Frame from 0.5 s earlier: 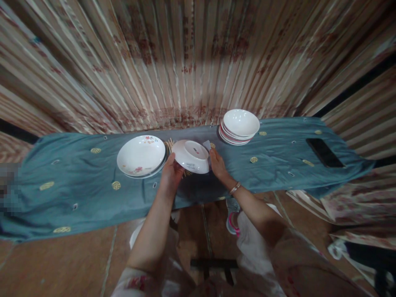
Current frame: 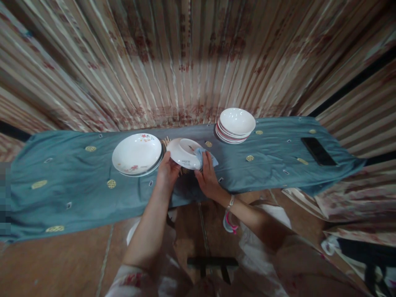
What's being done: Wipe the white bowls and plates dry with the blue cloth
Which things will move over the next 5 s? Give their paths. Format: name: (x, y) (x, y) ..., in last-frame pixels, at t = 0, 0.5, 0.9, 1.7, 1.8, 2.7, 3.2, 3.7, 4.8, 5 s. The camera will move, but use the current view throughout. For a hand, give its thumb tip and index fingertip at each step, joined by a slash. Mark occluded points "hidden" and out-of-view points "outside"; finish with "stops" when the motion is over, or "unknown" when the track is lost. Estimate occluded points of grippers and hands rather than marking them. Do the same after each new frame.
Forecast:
white floral plate: (186, 153) (187, 154) (189, 152) (193, 148) (195, 148) (195, 154) (194, 155) (194, 155) (190, 153) (189, 153)
light blue cloth: (205, 157) (194, 163) (189, 159) (188, 151) (188, 149) (198, 130) (207, 146) hidden (206, 162) (205, 165)
left hand: (170, 151)/(172, 144) (170, 152)/(173, 145) (164, 150)/(177, 145) (174, 153)/(180, 149) (178, 157)/(179, 154) (189, 167)/(190, 154) (186, 168)/(188, 156) (185, 168)/(187, 158) (182, 161)/(180, 150) (181, 160)/(178, 148)
right hand: (196, 170)/(203, 152) (185, 183)/(186, 163) (182, 179)/(178, 163) (183, 165)/(176, 152) (184, 165)/(177, 153) (196, 131)/(189, 129) (204, 136)/(198, 137) unknown

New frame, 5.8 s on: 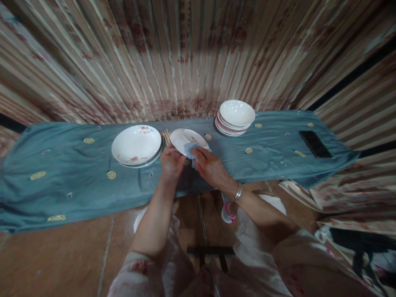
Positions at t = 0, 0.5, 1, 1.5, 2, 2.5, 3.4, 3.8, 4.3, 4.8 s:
light blue cloth: (192, 152) (183, 146) (181, 138) (182, 144) (185, 145) (195, 134) (202, 131) (205, 139) (209, 148) (208, 150)
left hand: (176, 146)/(177, 133) (177, 146)/(176, 140) (178, 145)/(179, 145) (176, 143)/(176, 142) (177, 142)/(180, 142) (189, 151)/(188, 143) stops
right hand: (196, 159)/(189, 151) (189, 160)/(178, 152) (182, 153)/(177, 143) (186, 158)/(177, 150) (189, 158)/(181, 149) (193, 144)/(187, 134) (203, 134)/(200, 128) (208, 141)/(205, 136) (212, 145)/(207, 143) (210, 143)/(202, 143)

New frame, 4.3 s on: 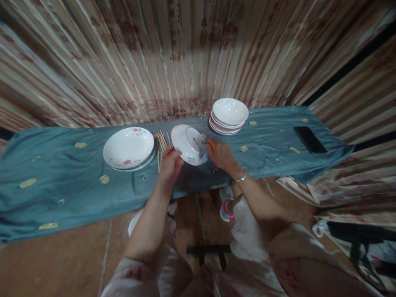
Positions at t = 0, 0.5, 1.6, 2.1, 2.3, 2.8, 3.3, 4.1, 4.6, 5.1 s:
light blue cloth: (204, 148) (202, 151) (190, 138) (193, 131) (195, 132) (197, 139) (199, 146) (194, 139) (196, 131) (200, 138)
right hand: (206, 145)/(202, 144) (204, 143)/(196, 144) (191, 147)/(187, 133) (192, 142)/(192, 130) (194, 142)/(194, 132) (196, 146)/(196, 143) (188, 155)/(198, 154) (189, 148)/(190, 135) (193, 143)/(192, 132) (199, 144)/(198, 146)

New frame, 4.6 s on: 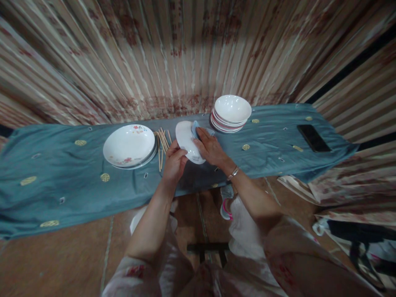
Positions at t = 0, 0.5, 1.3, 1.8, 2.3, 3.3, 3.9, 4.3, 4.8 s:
light blue cloth: (197, 129) (202, 136) (207, 140) (202, 140) (198, 137) (193, 137) (197, 127) (200, 132) (211, 154)
right hand: (195, 141)/(194, 129) (200, 142)/(199, 144) (200, 145)/(204, 155) (198, 144)/(196, 149) (198, 142)/(195, 140) (195, 145)/(190, 136) (195, 136)/(194, 125) (200, 137)/(199, 136) (206, 142)/(207, 147)

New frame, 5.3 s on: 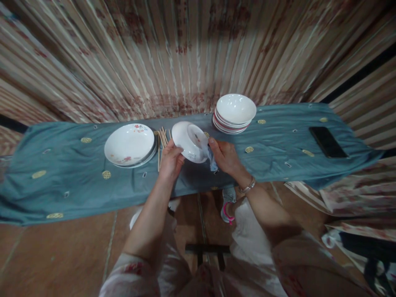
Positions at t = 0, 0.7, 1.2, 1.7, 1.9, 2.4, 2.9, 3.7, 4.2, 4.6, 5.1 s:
light blue cloth: (212, 158) (194, 134) (197, 123) (203, 130) (205, 133) (209, 149) (211, 160) (185, 138) (187, 153) (196, 158) (209, 156)
left hand: (184, 150)/(182, 133) (194, 154)/(192, 141) (196, 156)/(194, 143) (194, 155)/(191, 144) (193, 155)/(190, 144) (191, 154)/(189, 140) (191, 153)/(188, 140) (181, 146)/(182, 143) (175, 144)/(181, 142) (175, 146)/(182, 139) (185, 151)/(183, 142)
right hand: (210, 138)/(212, 156) (192, 147)/(187, 131) (199, 130)/(195, 119) (205, 132)/(203, 127) (206, 134)/(204, 131) (209, 144)/(206, 144) (209, 149)/(208, 155) (183, 147)/(177, 141) (189, 161)/(181, 157) (197, 167)/(192, 169) (209, 162)/(205, 164)

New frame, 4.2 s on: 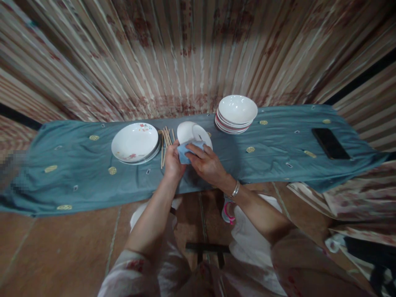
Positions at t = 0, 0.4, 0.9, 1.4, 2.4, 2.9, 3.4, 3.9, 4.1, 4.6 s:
white floral plate: (194, 140) (194, 141) (193, 142) (197, 141) (228, 151) (233, 158) (237, 155) (244, 154) stops
light blue cloth: (189, 151) (197, 156) (210, 155) (216, 153) (252, 155) (265, 168) (266, 165) (268, 160) (269, 158) (246, 149)
left hand: (178, 142)/(183, 141) (178, 144)/(184, 137) (187, 149)/(185, 140) (193, 150)/(190, 140) (228, 175)/(240, 164) (229, 181)/(247, 176) (230, 176)/(239, 177) (234, 177)/(244, 176) (236, 178)/(246, 178) (228, 172)/(237, 159)
right hand: (190, 158)/(183, 155) (198, 164)/(193, 167) (211, 160)/(206, 163) (216, 148)/(211, 149) (246, 126)/(244, 143) (253, 147)/(251, 153) (259, 145)/(255, 150) (264, 144)/(265, 147) (266, 134)/(265, 139) (251, 148)/(247, 141)

